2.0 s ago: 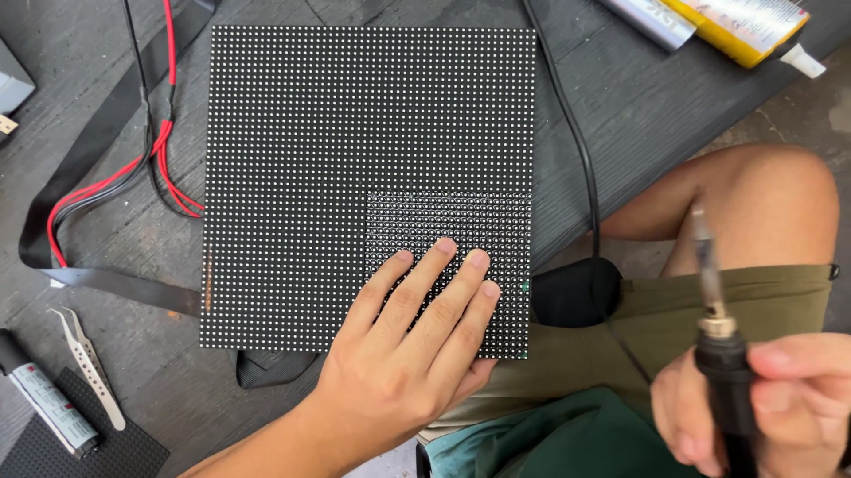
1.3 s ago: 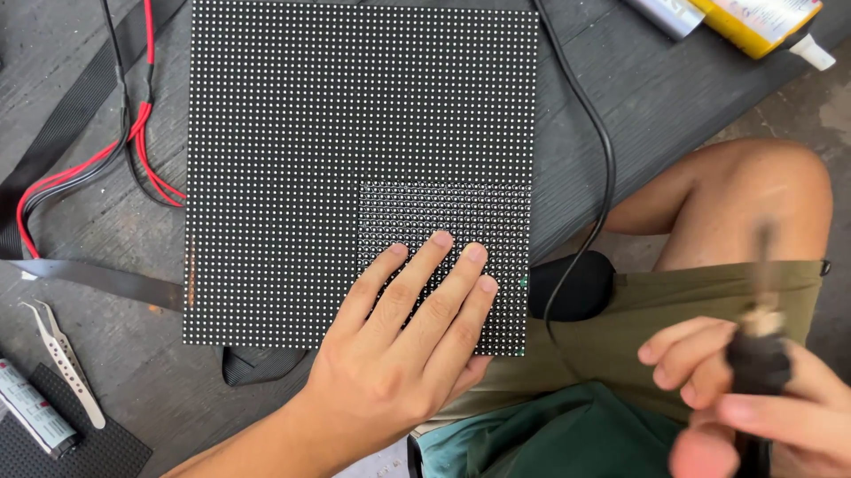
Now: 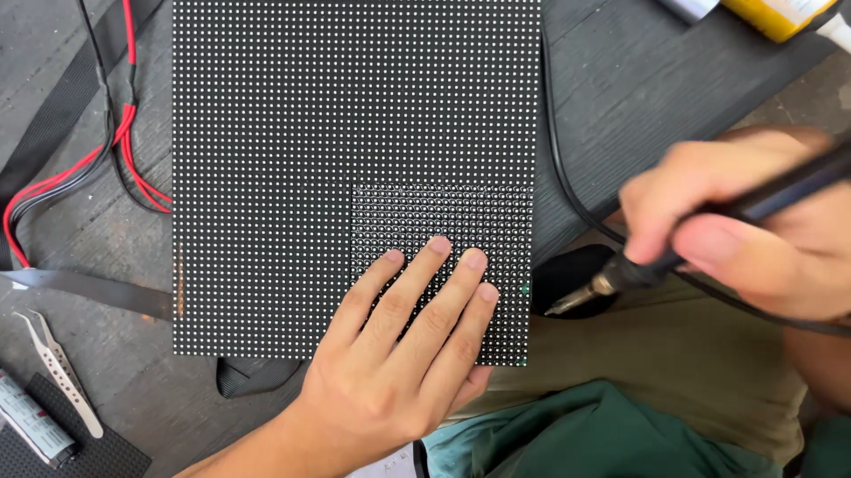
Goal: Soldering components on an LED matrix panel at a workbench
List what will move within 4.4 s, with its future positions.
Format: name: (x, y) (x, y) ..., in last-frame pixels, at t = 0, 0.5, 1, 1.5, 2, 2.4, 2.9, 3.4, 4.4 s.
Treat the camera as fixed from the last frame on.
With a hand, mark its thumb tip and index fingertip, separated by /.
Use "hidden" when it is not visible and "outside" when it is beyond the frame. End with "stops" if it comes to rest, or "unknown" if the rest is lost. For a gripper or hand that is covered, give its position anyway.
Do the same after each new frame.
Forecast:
black soldering iron: (698, 232) (617, 156) (600, 152) (615, 157) (626, 159) (632, 171) (652, 191) (683, 199) (627, 148)
right hand: (707, 232)/(646, 253) (576, 199)/(561, 223) (565, 198)/(551, 220) (574, 203)/(556, 230) (572, 216)/(554, 238) (570, 231)/(553, 247) (590, 238)/(560, 242) (626, 217)/(593, 232) (570, 179)/(554, 215)

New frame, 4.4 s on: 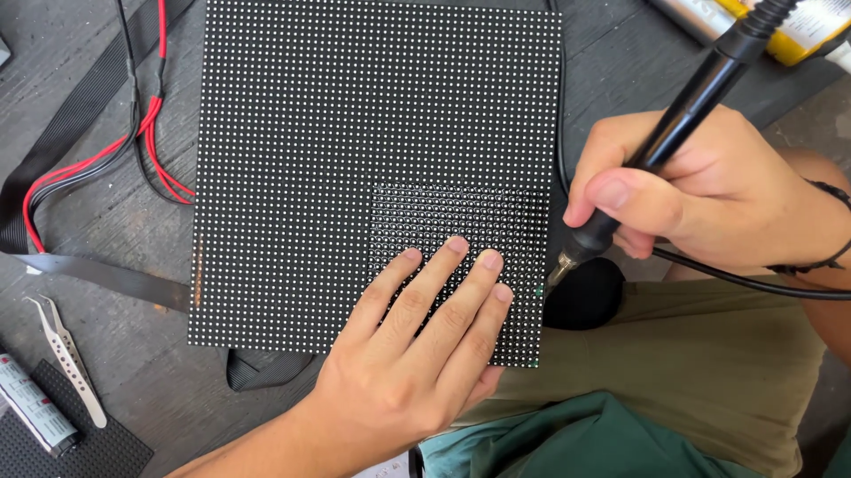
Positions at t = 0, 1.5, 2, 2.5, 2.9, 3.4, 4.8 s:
black soldering iron: (652, 155) (814, 395) (641, 392) (623, 414) (589, 414) (575, 416) (555, 418)
left hand: (499, 361)/(502, 292) (545, 414)/(531, 309) (564, 422)/(546, 307) (565, 401)/(545, 303) unknown
right hand: (596, 182)/(577, 218) outside/(835, 402) (641, 435)/(682, 400) (643, 452)/(626, 382) (606, 447)/(597, 373) (591, 454)/(578, 374) (552, 453)/(566, 384)

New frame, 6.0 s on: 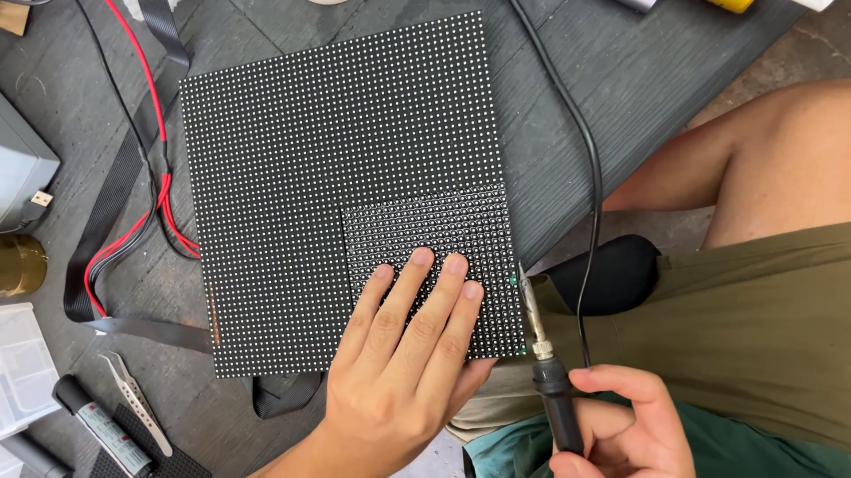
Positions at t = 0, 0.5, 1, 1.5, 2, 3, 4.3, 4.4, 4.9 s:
black soldering iron: (557, 405) (591, 388) (593, 316) (606, 319) (599, 309) (646, 347) (560, 391) (564, 389) (540, 393)
right hand: (552, 448)/(577, 377) (592, 425)/(608, 344) (606, 343)/(597, 304) (615, 344)/(597, 305) (609, 333)/(592, 296) (664, 396)/(654, 370) (569, 449)/(526, 381) (569, 440)/(525, 391) (557, 394)/(526, 432)

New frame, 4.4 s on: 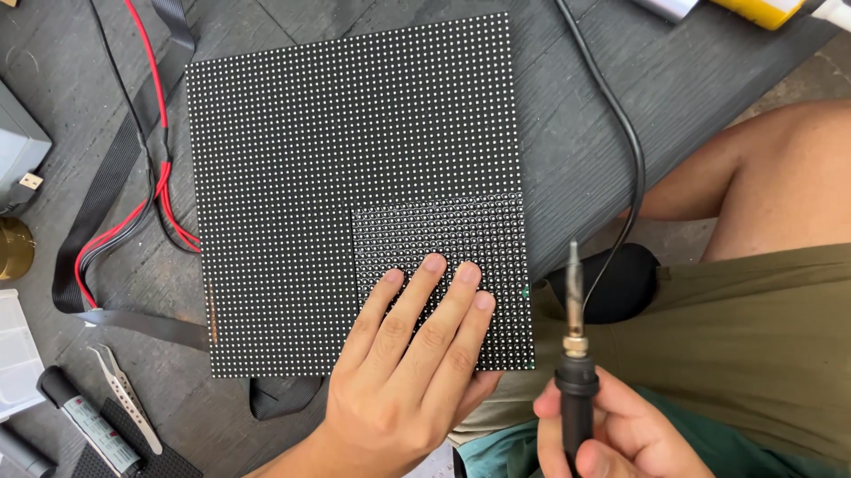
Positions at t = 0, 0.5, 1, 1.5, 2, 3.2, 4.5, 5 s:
black soldering iron: (576, 405) (550, 407) (551, 408) (552, 408) (554, 407) (600, 434) (645, 344) (633, 315)
right hand: (581, 459)/(533, 404) (568, 410)/(533, 446) unknown

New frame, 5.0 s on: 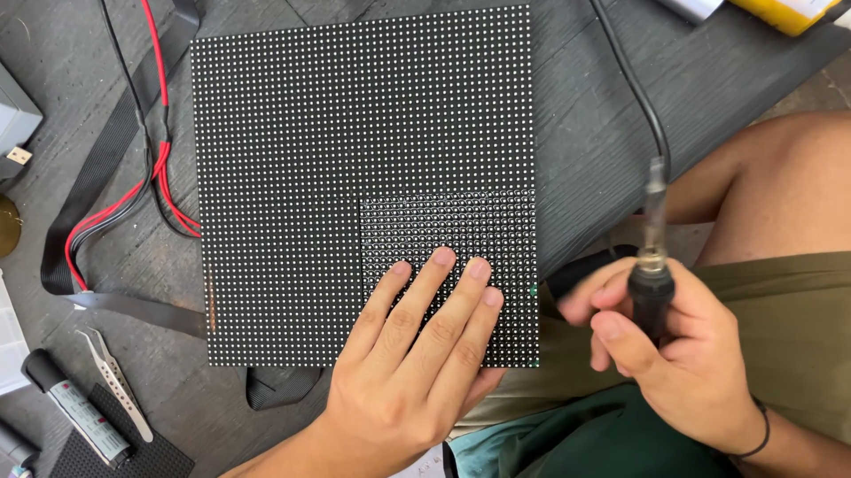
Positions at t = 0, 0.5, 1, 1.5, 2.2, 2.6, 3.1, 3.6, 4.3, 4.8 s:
black soldering iron: (649, 315) (651, 385) (623, 424) (561, 428) (552, 423) (555, 423) (559, 422) (560, 421) (555, 419) (555, 415)
right hand: (598, 318)/(600, 316) (691, 390)/(610, 375) (645, 435)/(603, 458) (561, 442)/(535, 472) (556, 423)/(536, 468) (554, 422)/(543, 467) (558, 422)/(561, 466) (552, 417)/(568, 463) (544, 417)/(569, 463) (544, 418)/(560, 462)

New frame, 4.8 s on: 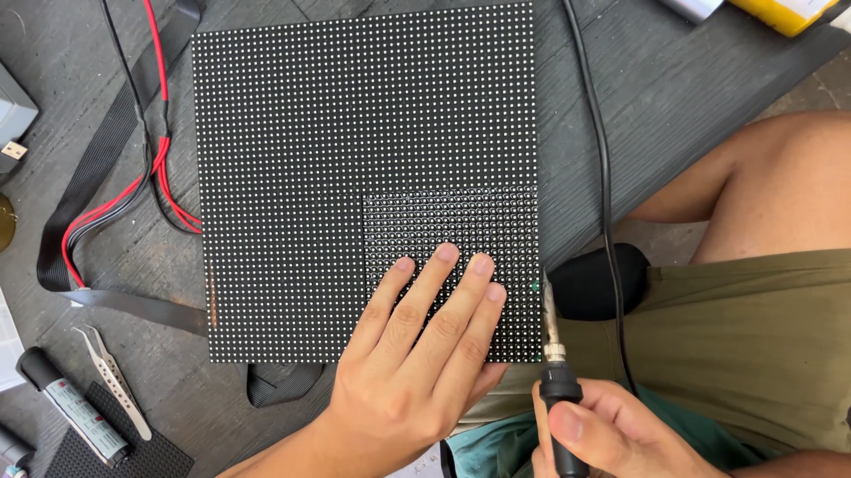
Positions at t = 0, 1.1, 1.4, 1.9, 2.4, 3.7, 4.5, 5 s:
black soldering iron: (561, 409) (652, 371) (656, 396) (657, 344) (653, 388) (645, 389) (757, 408) outside
left hand: (506, 374)/(499, 288) (512, 382)/(496, 292) (510, 381)/(497, 293) (516, 382)/(500, 294) (516, 384)/(497, 298) (511, 378)/(491, 293) (564, 437)/(511, 336) outside
right hand: (552, 412)/(567, 455) (649, 370)/(621, 406) (657, 390)/(630, 423) (667, 344)/(629, 381) (660, 385)/(620, 415) (652, 385)/(613, 409) (789, 425)/(716, 434) outside/(653, 442)

